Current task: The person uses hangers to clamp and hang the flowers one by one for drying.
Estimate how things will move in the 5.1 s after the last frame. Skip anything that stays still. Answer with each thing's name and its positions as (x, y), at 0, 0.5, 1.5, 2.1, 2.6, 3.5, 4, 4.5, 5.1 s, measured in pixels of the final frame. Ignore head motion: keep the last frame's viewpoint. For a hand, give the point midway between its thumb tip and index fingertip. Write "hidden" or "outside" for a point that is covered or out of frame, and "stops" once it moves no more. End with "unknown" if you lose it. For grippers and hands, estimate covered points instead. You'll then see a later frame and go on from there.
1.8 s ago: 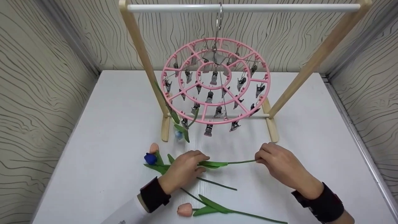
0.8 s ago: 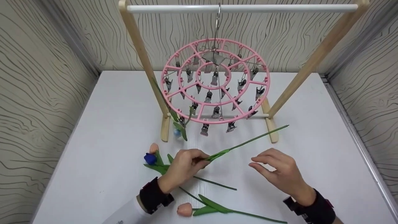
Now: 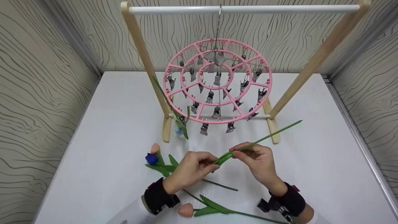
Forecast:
pink artificial tulip: (232, 153) (230, 153) (232, 156) (229, 159) (221, 152) (218, 149) (213, 148) (209, 147) (207, 146)
left hand: (225, 171) (228, 168) (228, 173) (232, 169) (224, 159) (215, 155) (193, 135) (199, 130) (202, 134)
right hand: (240, 156) (236, 157) (248, 147) (243, 151) (234, 161) (226, 164) (218, 162) (215, 161) (213, 160)

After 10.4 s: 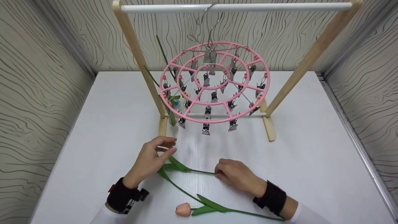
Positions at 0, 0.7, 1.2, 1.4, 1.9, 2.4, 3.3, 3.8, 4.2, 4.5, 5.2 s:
dark blue artificial tulip: (189, 170) (196, 164) (199, 163) (199, 160) (206, 157) (219, 157) (222, 154) (211, 145) (211, 144) (212, 145) (215, 145)
left hand: (182, 151) (194, 170) (196, 168) (196, 166) (206, 167) (219, 169) (224, 165) (217, 157) stops
right hand: (221, 181) (229, 173) (238, 170) (248, 166) (248, 158) (231, 155) (230, 152) (232, 154) (225, 160) (223, 163) (219, 163)

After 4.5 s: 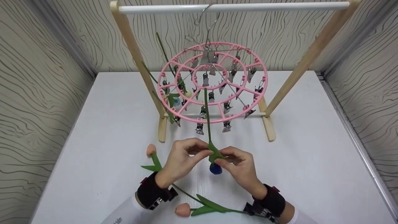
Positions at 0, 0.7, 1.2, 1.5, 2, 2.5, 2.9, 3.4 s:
left hand: (216, 156) (217, 156) (218, 158) (207, 152) (204, 135) (209, 132) (208, 133) (207, 135)

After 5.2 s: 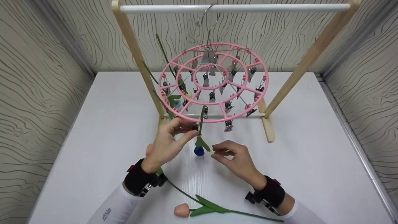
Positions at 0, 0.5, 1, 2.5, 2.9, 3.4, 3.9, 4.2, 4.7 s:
dark blue artificial tulip: (200, 138) (192, 136) (188, 133) stops
pink artificial tulip: (226, 210) (226, 210) (226, 210) (228, 204) (236, 183) (236, 168) (231, 164) (230, 163) (229, 154)
left hand: (202, 133) (195, 132) (185, 137) (203, 174) (208, 177) (220, 176) (227, 177) (227, 177) (226, 171)
right hand: (217, 158) (225, 163) (232, 181) (233, 211) (242, 191) (243, 170) (240, 163) (238, 161) (246, 155)

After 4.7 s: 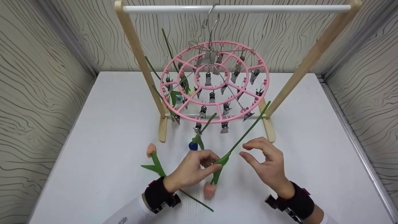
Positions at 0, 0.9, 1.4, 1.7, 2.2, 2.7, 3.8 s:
pink artificial tulip: (229, 154) (228, 159) (225, 155) (225, 153) (227, 151) (237, 150) (255, 148)
left hand: (226, 171) (230, 172) (228, 168) (230, 165) (230, 165) (233, 159) (227, 130)
right hand: (246, 155) (233, 160) (239, 157) (235, 165) (230, 171) (238, 168) (253, 166)

